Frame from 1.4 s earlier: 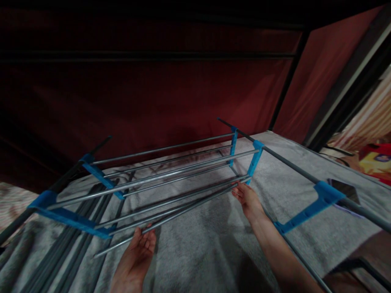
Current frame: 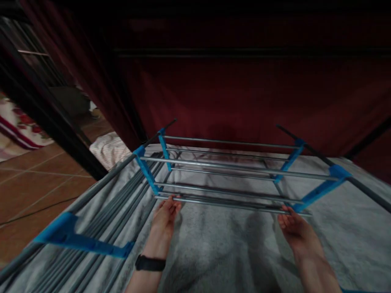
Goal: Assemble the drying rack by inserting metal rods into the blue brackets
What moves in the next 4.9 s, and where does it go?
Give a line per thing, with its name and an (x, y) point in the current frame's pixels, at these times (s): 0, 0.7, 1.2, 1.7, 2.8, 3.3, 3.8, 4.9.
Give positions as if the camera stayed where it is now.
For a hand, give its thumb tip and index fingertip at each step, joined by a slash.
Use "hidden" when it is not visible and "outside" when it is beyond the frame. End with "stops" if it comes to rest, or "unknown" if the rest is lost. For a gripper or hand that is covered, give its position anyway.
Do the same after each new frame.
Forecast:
loose gray metal rod: (222, 204) (214, 202) (212, 201) (211, 203) (211, 205) (209, 203) stops
left hand: (172, 198)/(174, 196) (162, 195)/(161, 192) (166, 195)/(164, 193) (166, 194)/(164, 195) (179, 197)/(177, 198) (182, 198)/(179, 198) stops
right hand: (286, 212)/(289, 209) (282, 213)/(284, 208) (281, 214)/(283, 209) (280, 216)/(281, 209) (272, 211)/(274, 209) (268, 208)/(270, 208) (264, 209)/(265, 207) (272, 208)/(268, 206)

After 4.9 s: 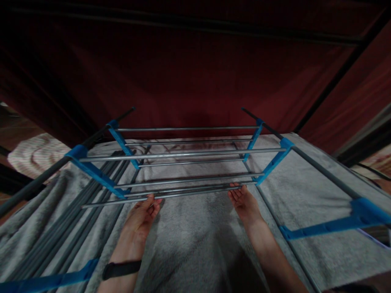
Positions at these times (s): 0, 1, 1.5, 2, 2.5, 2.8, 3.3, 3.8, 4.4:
loose gray metal rod: (182, 194) (179, 195) (184, 198) (189, 196) (189, 198) (191, 198) stops
left hand: (154, 198)/(151, 199) (157, 199)/(155, 198) (168, 200)/(167, 198) (153, 198)/(151, 198) (125, 202)/(128, 199) (115, 206)/(122, 199) (118, 204)/(124, 199) (121, 203)/(126, 200) (131, 200)/(133, 197)
right hand: (242, 185)/(238, 185) (233, 189)/(236, 188) (228, 190)/(231, 190) (233, 190)/(235, 189) (240, 191)/(241, 189) (240, 191)/(241, 189) stops

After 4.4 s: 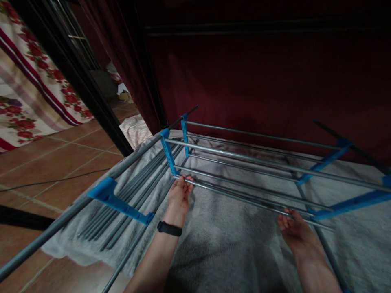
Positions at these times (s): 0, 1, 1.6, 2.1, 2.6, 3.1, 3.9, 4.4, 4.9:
loose gray metal rod: (233, 197) (228, 195) (232, 197) (237, 205) (239, 209) (238, 210) (228, 201) (232, 195) (223, 184)
left hand: (183, 179)/(185, 177) (200, 184)/(199, 182) (205, 185)/(205, 186) (208, 195)/(205, 194) (209, 196)/(207, 193) (224, 205)/(224, 202) (222, 194)/(220, 195) (228, 192)/(225, 191) (238, 194)/(235, 189)
right hand: (289, 212)/(292, 213) (282, 214)/(285, 212) (291, 214)/(296, 214) (296, 220)/(310, 232) (302, 230)/(306, 241) (296, 222)/(297, 225) unknown

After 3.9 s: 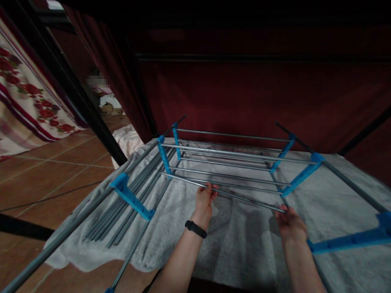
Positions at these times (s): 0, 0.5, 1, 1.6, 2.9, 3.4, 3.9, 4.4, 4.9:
loose gray metal rod: (217, 190) (220, 186) (212, 177) (198, 167) (219, 131) (251, 151) (243, 175) (228, 182) (226, 188)
left hand: (212, 185)/(210, 186) (216, 181)/(213, 181) (222, 180)/(220, 178) (223, 179)/(220, 176) (223, 181)/(222, 175) (218, 185)/(220, 182) (200, 188)/(208, 184) (196, 187)/(204, 184) (200, 189)/(206, 187)

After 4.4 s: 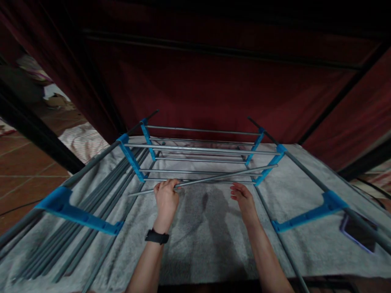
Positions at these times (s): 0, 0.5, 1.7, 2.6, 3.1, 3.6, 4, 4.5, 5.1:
loose gray metal rod: (205, 180) (204, 186) (208, 190) (209, 192) (210, 190) stops
left hand: (171, 190)/(180, 185) (176, 191)/(183, 188) (180, 191)/(185, 190) (154, 195)/(160, 190) (158, 185)/(159, 180) (158, 181)/(151, 178) (161, 182)/(153, 180) (165, 180)/(165, 182) (171, 182)/(171, 183)
right hand: (234, 190)/(234, 186) (247, 186)/(250, 187) (256, 190)/(258, 190) (264, 197)/(266, 193) (264, 197)/(266, 193) (261, 194)/(262, 191) (258, 193)/(260, 191) (256, 193)/(257, 190) (254, 192)/(255, 192)

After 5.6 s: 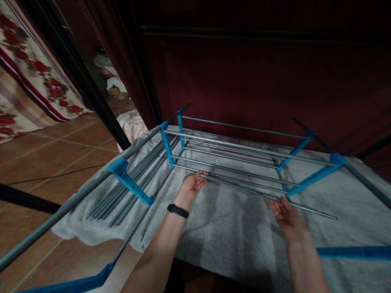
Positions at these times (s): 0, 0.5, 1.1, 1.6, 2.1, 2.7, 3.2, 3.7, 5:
loose gray metal rod: (237, 186) (238, 187) (243, 190) (245, 192) (244, 192) (242, 191) (240, 191) stops
left hand: (200, 173)/(202, 173) (217, 180)/(219, 180) (214, 185)/(218, 184) (218, 188)/(223, 185) (219, 190)/(225, 185) (219, 191)/(226, 186) (219, 191)/(225, 188) (219, 192)/(226, 189) (220, 192)/(225, 192)

